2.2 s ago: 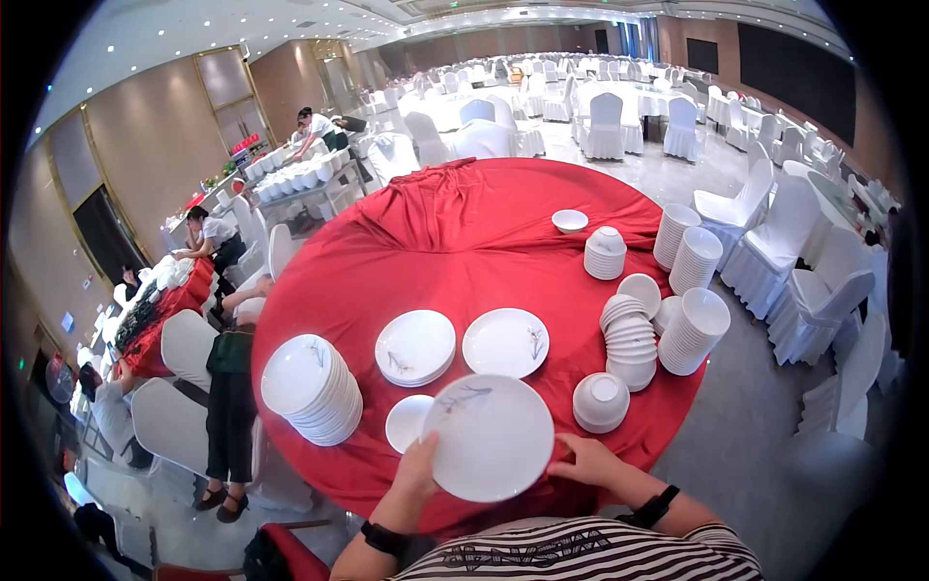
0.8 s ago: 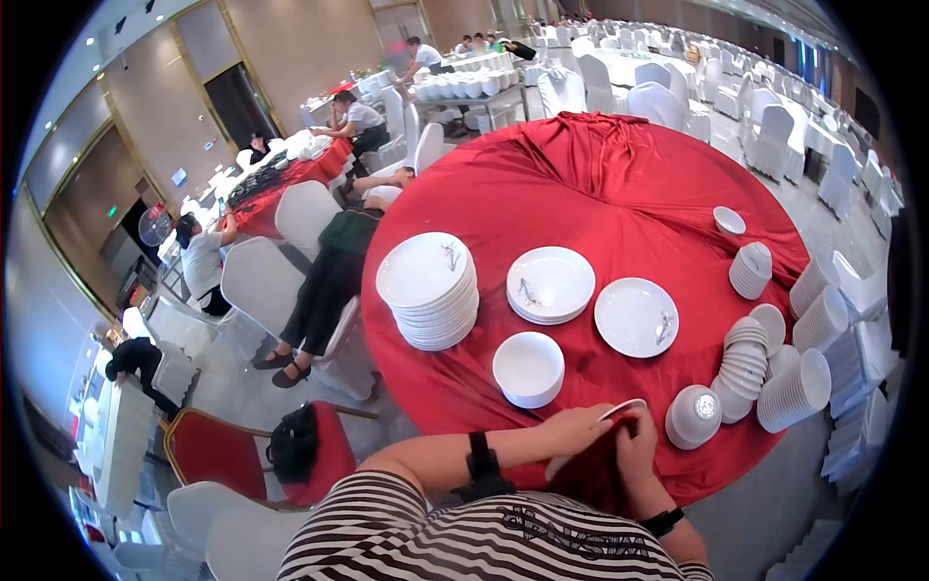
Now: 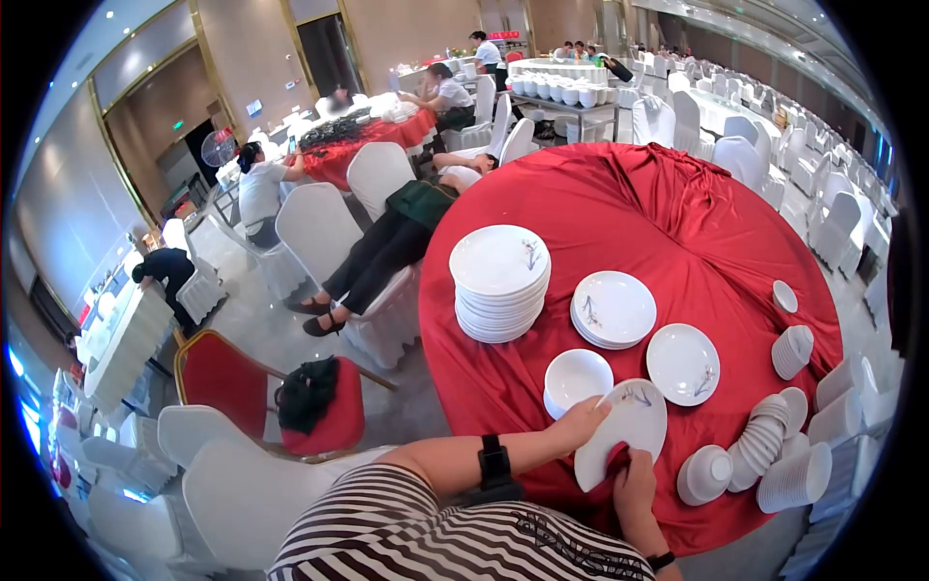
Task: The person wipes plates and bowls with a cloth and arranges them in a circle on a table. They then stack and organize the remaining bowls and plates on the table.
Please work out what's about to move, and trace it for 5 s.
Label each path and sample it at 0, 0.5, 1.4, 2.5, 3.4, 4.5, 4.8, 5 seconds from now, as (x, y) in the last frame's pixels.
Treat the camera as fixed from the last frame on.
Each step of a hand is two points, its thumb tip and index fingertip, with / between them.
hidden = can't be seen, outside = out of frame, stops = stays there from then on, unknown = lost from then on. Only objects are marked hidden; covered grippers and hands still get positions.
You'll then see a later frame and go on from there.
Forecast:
white plate with flower print: (621, 431) (639, 434) (605, 304) (617, 303) stops
white plate with flower print: (682, 363) (682, 363) (682, 363) (684, 367) (650, 437) (652, 464) (638, 445) (644, 428)
red tablecloth: (639, 283) (662, 292) (659, 280) (684, 291) (689, 291) (711, 298) (694, 294) (673, 283)
left hand: (612, 404)/(617, 405) (614, 404)/(618, 409) (580, 291)/(575, 292) (663, 388)/(663, 393) (619, 425)/(630, 410) (637, 438)/(636, 449) (636, 424)/(636, 428) (631, 402)/(637, 406)
right hand: (627, 470)/(633, 450) (607, 474)/(605, 471) (643, 511)/(643, 499) (640, 523)/(640, 510) (676, 468)/(683, 460) (631, 469)/(635, 454) (662, 462)/(673, 450) (648, 470)/(651, 459)

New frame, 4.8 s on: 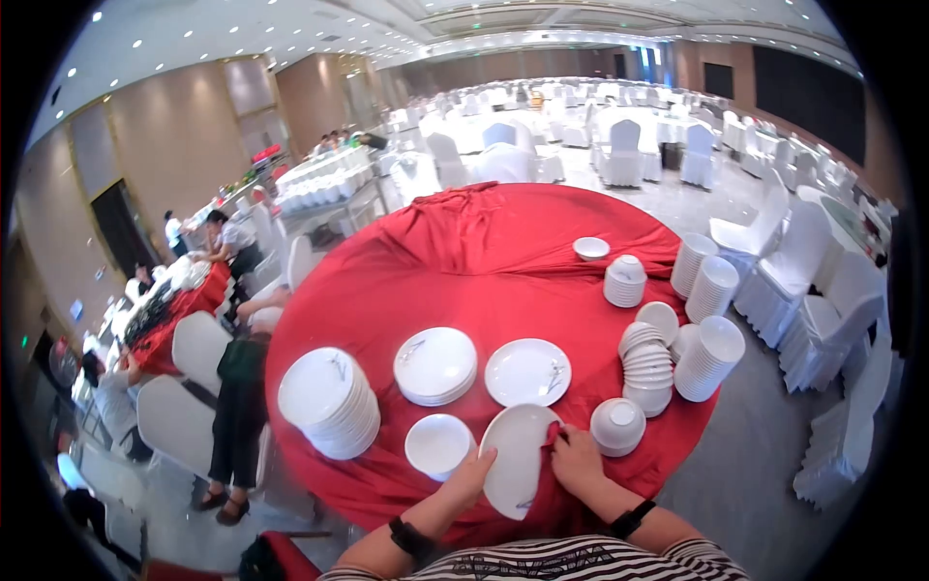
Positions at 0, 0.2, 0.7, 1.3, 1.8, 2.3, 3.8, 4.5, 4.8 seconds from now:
white plate with flower print: (520, 458) (517, 442) (540, 450) (537, 452) (528, 438) (501, 412) (435, 360) stops
white plate with flower print: (527, 373) (527, 373) (527, 373) (527, 373) (527, 373) (527, 373) (527, 373) (533, 398) (541, 438)
red tablecloth: (482, 317) (458, 321) (453, 325) (459, 321) (461, 319) (458, 318) (506, 325) (527, 325) (493, 327)
left hand: (497, 448)/(505, 448) (480, 434)/(493, 432) (514, 449)/(527, 450) (507, 443)/(517, 447) (501, 436)/(505, 438) (460, 411)/(472, 408) (525, 411)/(527, 419) (497, 409)/(498, 402) (512, 448)/(510, 444)
right hand: (556, 453)/(558, 438) (551, 466)/(547, 457) (531, 467)/(524, 454) (539, 475)/(533, 467) (562, 452)/(567, 441) (542, 480)/(541, 477) (586, 497)/(587, 494) (596, 473)/(593, 466) (543, 430)/(544, 416)

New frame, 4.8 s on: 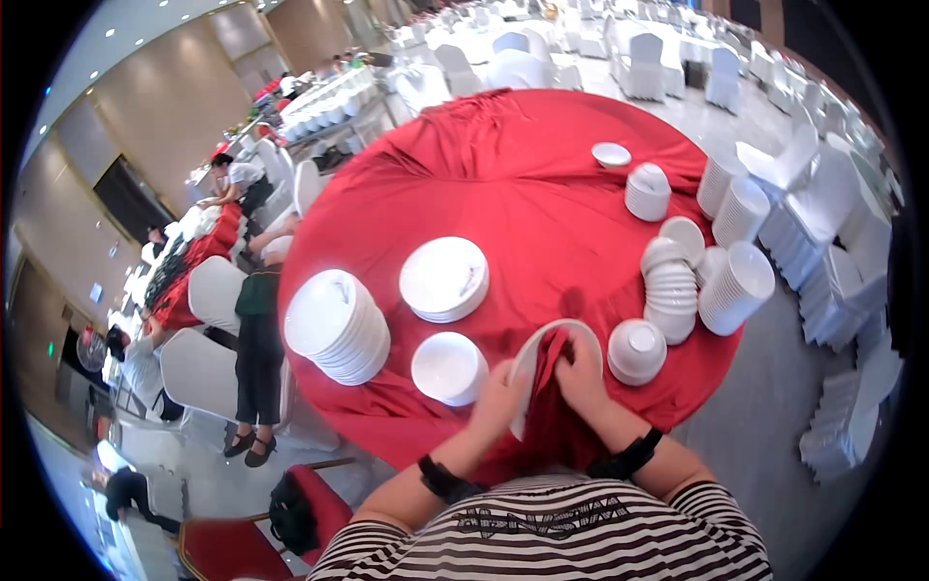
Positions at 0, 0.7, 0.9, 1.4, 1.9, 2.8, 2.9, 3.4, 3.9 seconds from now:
white plate with flower print: (553, 363) (554, 356) (561, 361) (531, 366) (431, 271) (441, 271) stops
red tablecloth: (501, 235) (490, 229) (492, 229) (510, 247) (503, 243) (498, 249) (498, 249) (498, 249) (542, 261)
left hand: (522, 373)/(520, 367) (506, 339)/(521, 330) (513, 351)/(500, 324) (492, 362)/(499, 360) (404, 291)/(398, 292) (408, 344)/(409, 319) (401, 371)/(402, 349) (448, 448)/(452, 436) (483, 491)/(495, 479)
right hand: (557, 353)/(558, 337) (603, 405)/(598, 390) (613, 392)/(611, 381) (609, 373)/(609, 363) (594, 428)/(590, 420) (663, 419)/(663, 410) (668, 416)/(670, 405) (591, 433)/(618, 398) (615, 494)/(618, 481)

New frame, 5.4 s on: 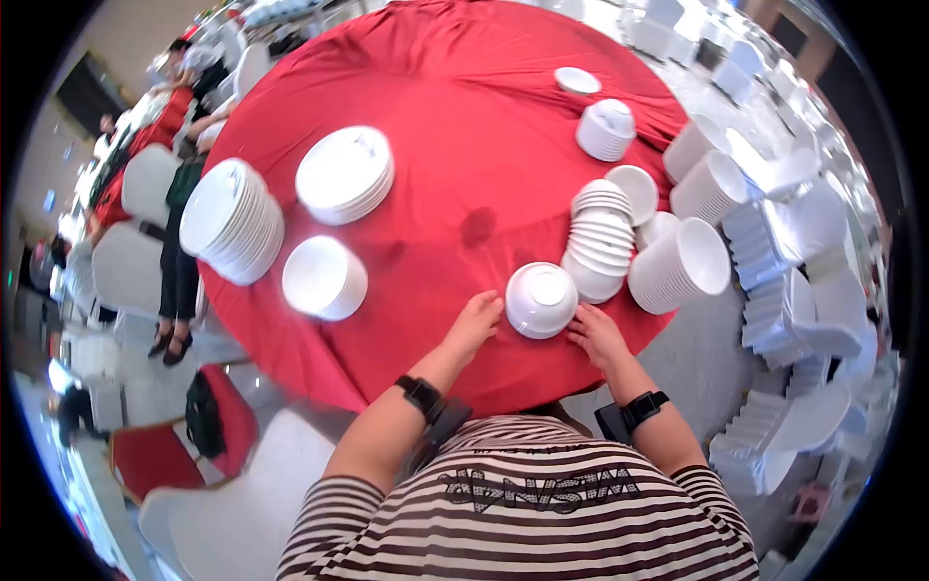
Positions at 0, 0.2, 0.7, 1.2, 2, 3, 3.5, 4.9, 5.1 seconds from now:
short stack of white bowls: (541, 299) (541, 299) (545, 296) (531, 296) (453, 326) (453, 317) stops
left hand: (500, 300)/(496, 295) (522, 293)/(504, 281) (549, 302)/(519, 267) (512, 294)/(503, 277) (422, 315)/(424, 306) (437, 325)/(423, 305) (229, 290)/(214, 276) (237, 339)/(231, 327) (214, 308)/(210, 298)
right hand: (579, 307)/(570, 301) (575, 303)/(568, 299) (578, 292)/(569, 305) (562, 294)/(546, 291) (474, 361)/(468, 354) (472, 325)/(468, 305) (526, 300)/(520, 288) (539, 307)/(529, 297) (468, 293)/(461, 284)

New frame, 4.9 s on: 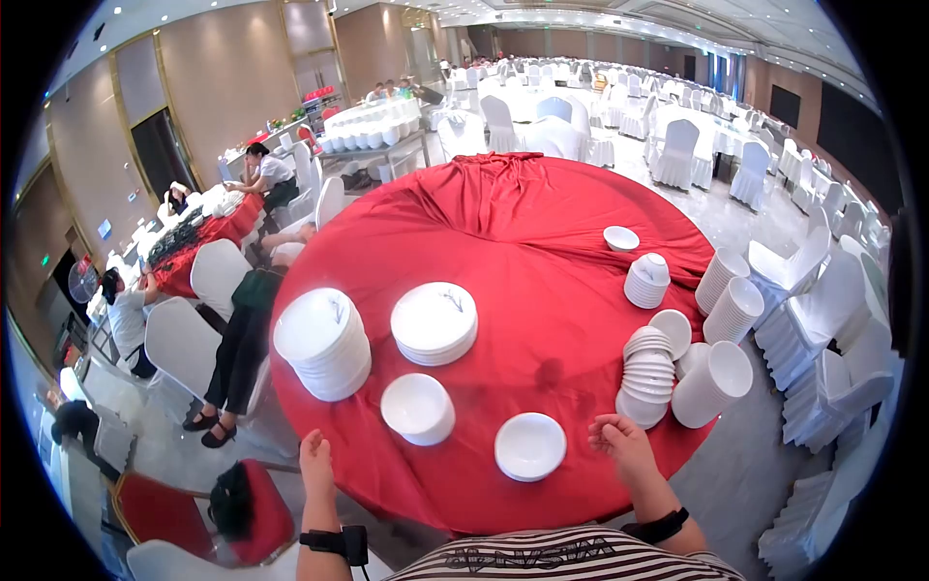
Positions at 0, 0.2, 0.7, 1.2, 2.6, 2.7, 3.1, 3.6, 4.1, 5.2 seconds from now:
tall stack of white plates: (322, 343) (322, 343) (322, 343) (322, 343) (319, 333) (320, 333) (339, 347) (336, 351) (345, 355) (338, 348)
left hand: (325, 444)/(318, 433) (302, 413)/(297, 403) (276, 407)/(274, 398) (259, 375)/(261, 368) (265, 310)/(290, 305) (263, 311)/(290, 306) (278, 321)/(305, 323) (304, 356)/(316, 355) (306, 357)/(316, 355) (294, 338)/(315, 342)
right hand: (606, 428)/(598, 421) (554, 420)/(548, 414) (449, 407)/(443, 386) (379, 366)/(384, 348) (363, 326)/(358, 321) (364, 324)/(357, 317) (385, 344)/(375, 340) (347, 336)/(351, 330) (377, 352)/(367, 344) (363, 342)/(359, 335)

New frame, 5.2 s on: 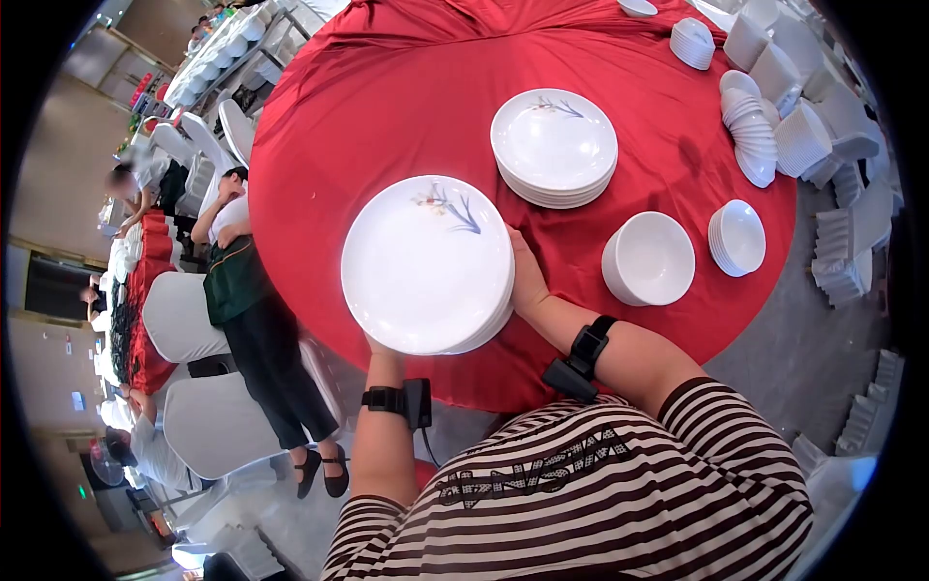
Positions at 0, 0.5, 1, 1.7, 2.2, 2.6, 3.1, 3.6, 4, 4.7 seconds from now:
short stack of white bowls: (737, 237) (737, 237) (737, 237) (737, 237) (737, 237) (737, 237) (739, 242) (754, 247) (749, 247) (687, 230)
left hand: (357, 303)/(380, 284) (340, 298)/(350, 264) (345, 298)/(343, 263) (325, 384)/(306, 346) (575, 368)/(583, 342) (619, 350)/(613, 329) (617, 345)/(611, 325) (611, 272)/(586, 247) (618, 253)/(597, 242) (591, 264)/(584, 251)
right hand: (507, 227)/(483, 224) (500, 210)/(477, 192) (495, 226)/(476, 194) (681, 293)/(666, 274) (763, 287)/(760, 274) (770, 252)/(763, 246) (749, 255)/(738, 238) (766, 264)/(746, 250) (762, 258)/(742, 233) (712, 237)/(679, 210)

